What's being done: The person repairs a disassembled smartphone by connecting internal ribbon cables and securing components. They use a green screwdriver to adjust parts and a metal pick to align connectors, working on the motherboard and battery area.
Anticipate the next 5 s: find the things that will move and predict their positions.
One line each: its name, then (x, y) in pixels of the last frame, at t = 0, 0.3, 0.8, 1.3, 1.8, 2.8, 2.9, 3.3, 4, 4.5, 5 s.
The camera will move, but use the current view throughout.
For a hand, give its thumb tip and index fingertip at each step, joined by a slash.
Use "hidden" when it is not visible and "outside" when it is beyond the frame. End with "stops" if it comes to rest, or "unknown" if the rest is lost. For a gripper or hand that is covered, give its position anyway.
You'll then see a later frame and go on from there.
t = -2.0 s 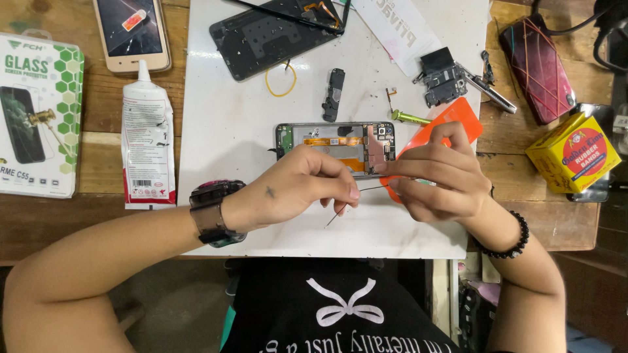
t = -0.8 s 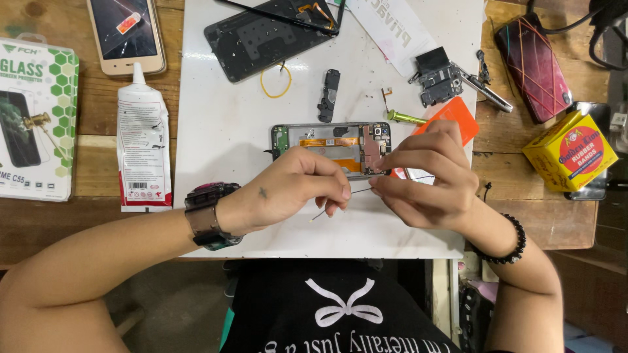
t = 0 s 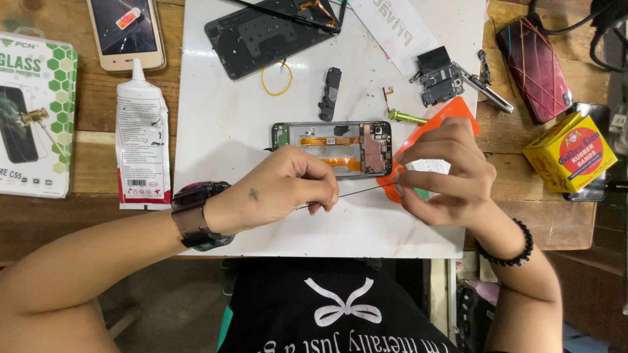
thin black antenna cable: (348, 194) (344, 193) (334, 185) (335, 174) (362, 130) (341, 178) (341, 180) (343, 187) (343, 189) (341, 188) (350, 185)
left hand: (333, 195)/(333, 211) (328, 194)/(326, 210) (323, 187)/(321, 201) (325, 185)/(324, 193) (341, 171)/(348, 155) (326, 186)/(329, 176) (323, 188)/(326, 179) (329, 198)/(330, 190) (328, 199)/(329, 191) (327, 198)/(328, 192) (331, 197)/(340, 181)
right hand: (399, 181)/(402, 180) (406, 180)/(405, 177) (441, 153)/(441, 147) (453, 111)/(453, 121) (365, 198)/(363, 181) (396, 183)/(393, 169) (404, 181)/(399, 169) (413, 191)/(396, 178) (412, 192)/(395, 181) (409, 197)/(394, 183) (399, 199)/(388, 181)

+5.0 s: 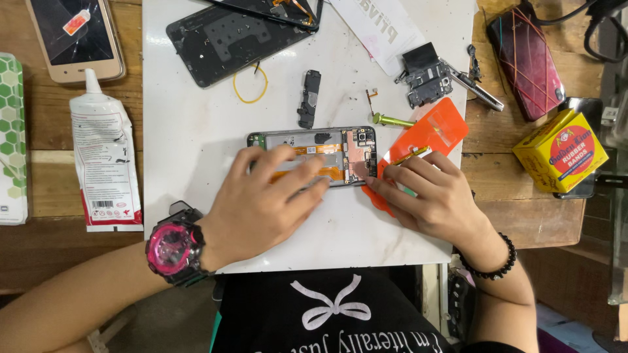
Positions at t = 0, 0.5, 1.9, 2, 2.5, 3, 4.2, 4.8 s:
left hand: (312, 200)/(319, 183) (341, 198)/(359, 170) (339, 185)/(349, 166) (335, 182)/(349, 165) (334, 182)/(348, 165) (324, 185)/(343, 171) (284, 181)/(285, 177) (275, 189)/(291, 172)
right hand: (382, 197)/(370, 181) (384, 194)/(370, 180) (380, 188)/(375, 181) (381, 188)/(376, 182) (380, 187)/(376, 180) (372, 183)/(362, 171) (372, 184)/(360, 176) (383, 182)/(368, 174)

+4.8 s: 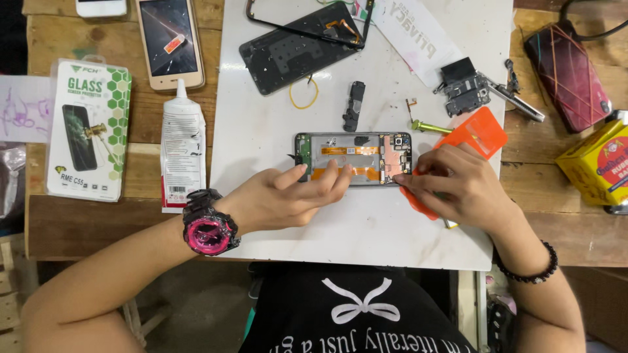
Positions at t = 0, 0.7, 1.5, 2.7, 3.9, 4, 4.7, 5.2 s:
left hand: (312, 188)/(328, 173) (293, 180)/(308, 169) (286, 189)/(302, 179) (300, 183)/(297, 177) (296, 186)/(309, 170) (296, 185)/(309, 169) (297, 185)/(308, 171) (296, 182)/(303, 170)
right hand: (415, 191)/(401, 181) (414, 186)/(406, 180) (416, 185)/(411, 173) (333, 191)/(318, 180) stops

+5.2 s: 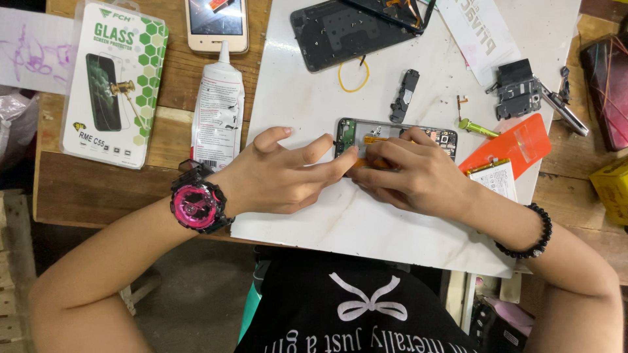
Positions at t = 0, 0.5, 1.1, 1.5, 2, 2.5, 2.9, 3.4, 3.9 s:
black plastic loudspeaker module: (404, 96) (404, 96) (404, 96) (404, 96) (404, 96) (407, 96) (411, 124) (355, 159) (355, 157)
left hand: (330, 174)/(338, 162) (327, 173)/(326, 164) (326, 173)/(348, 141) (329, 171)/(340, 134) (330, 188)/(336, 150) (336, 191)/(338, 146) (331, 190)/(343, 138) (338, 161)/(335, 155) (332, 159)/(328, 141)
right hand: (365, 185)/(352, 174) (367, 184)/(351, 174) (365, 187)/(350, 177) (410, 167)/(398, 150) (491, 116)/(502, 77) (419, 103)/(403, 78) (413, 121)/(404, 108) (359, 155)/(363, 133) (356, 150)/(358, 127)

